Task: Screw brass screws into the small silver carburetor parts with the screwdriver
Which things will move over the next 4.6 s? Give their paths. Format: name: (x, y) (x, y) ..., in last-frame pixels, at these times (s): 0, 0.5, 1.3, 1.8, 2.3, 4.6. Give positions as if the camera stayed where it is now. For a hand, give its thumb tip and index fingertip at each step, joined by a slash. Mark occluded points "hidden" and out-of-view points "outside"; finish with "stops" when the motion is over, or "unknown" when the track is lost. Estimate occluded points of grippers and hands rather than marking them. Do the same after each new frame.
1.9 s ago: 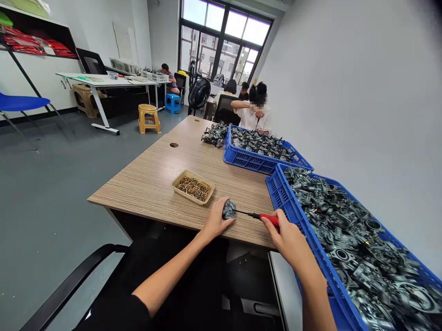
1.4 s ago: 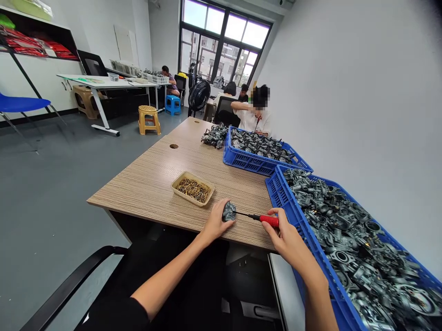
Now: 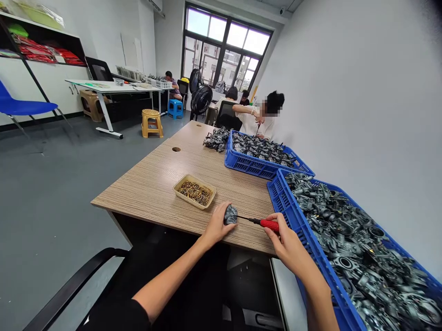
red-handled screwdriver: (262, 222) (270, 215) (263, 222) (262, 217) (246, 225) hidden
left hand: (236, 224)/(233, 203) (237, 225)/(232, 202) (237, 223)/(231, 203) (222, 207)/(226, 204) (224, 207)/(226, 204) (230, 219)/(231, 215)
right hand: (266, 225)/(267, 222) (274, 216)/(276, 218) (268, 219)/(271, 225) (268, 215)/(268, 220) (247, 227)/(244, 231) unknown

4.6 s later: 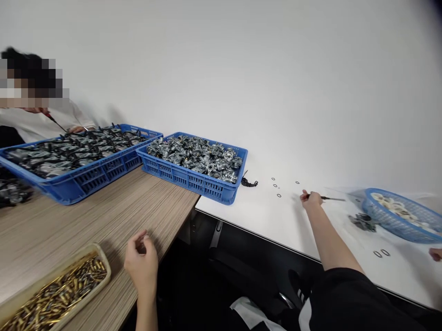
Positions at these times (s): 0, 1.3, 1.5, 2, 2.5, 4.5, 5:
red-handled screwdriver: hidden (266, 177) (265, 177) (263, 176) (257, 176) hidden hidden
black wristwatch: (247, 182) (255, 172) (255, 172) (251, 174) (248, 176) (246, 181) (246, 181)
left hand: (147, 237)/(146, 232) (154, 232)/(149, 229) (154, 233)/(149, 230) (154, 233)/(149, 230) (154, 233)/(149, 230) (154, 232)/(156, 228) (156, 232)/(156, 228)

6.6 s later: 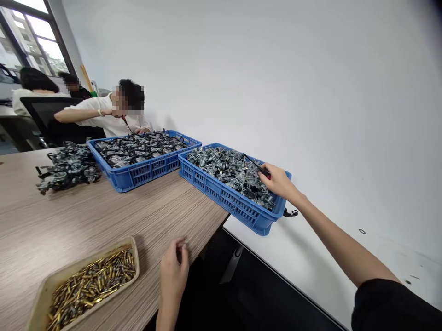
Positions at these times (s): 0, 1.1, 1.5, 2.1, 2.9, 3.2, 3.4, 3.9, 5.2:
red-handled screwdriver: (261, 169) (176, 215) (184, 227) (195, 224) (208, 221) stops
left hand: (185, 245)/(185, 240) (176, 243)/(167, 233) (183, 241)/(168, 229) (175, 242)/(165, 231) (170, 248)/(167, 235) (134, 266)/(138, 251) (61, 290)/(72, 280) (62, 305)/(70, 301) (73, 293)/(81, 289)
right hand: (260, 175)/(259, 174) (173, 223)/(175, 218) (184, 235)/(182, 229) unknown

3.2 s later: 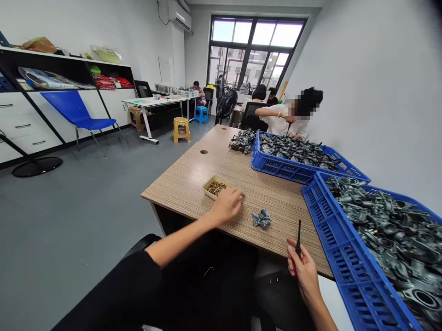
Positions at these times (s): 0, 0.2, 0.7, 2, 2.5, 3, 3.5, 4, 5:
left hand: (238, 202)/(244, 198) (217, 182)/(219, 183) (212, 188)/(213, 190) (216, 188)/(217, 190) (213, 187)/(218, 188) (217, 189)/(217, 191) (227, 187)/(224, 187) (255, 227)/(256, 227) (263, 228)/(269, 208)

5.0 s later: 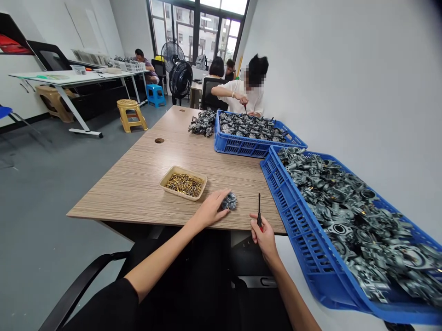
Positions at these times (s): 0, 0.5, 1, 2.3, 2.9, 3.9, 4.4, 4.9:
small silver carburetor part: (229, 201) (229, 191) stops
left hand: (229, 210)/(232, 190) (229, 198)/(230, 181) (228, 198)/(230, 181) (228, 198)/(230, 183) (226, 197)/(229, 183) stops

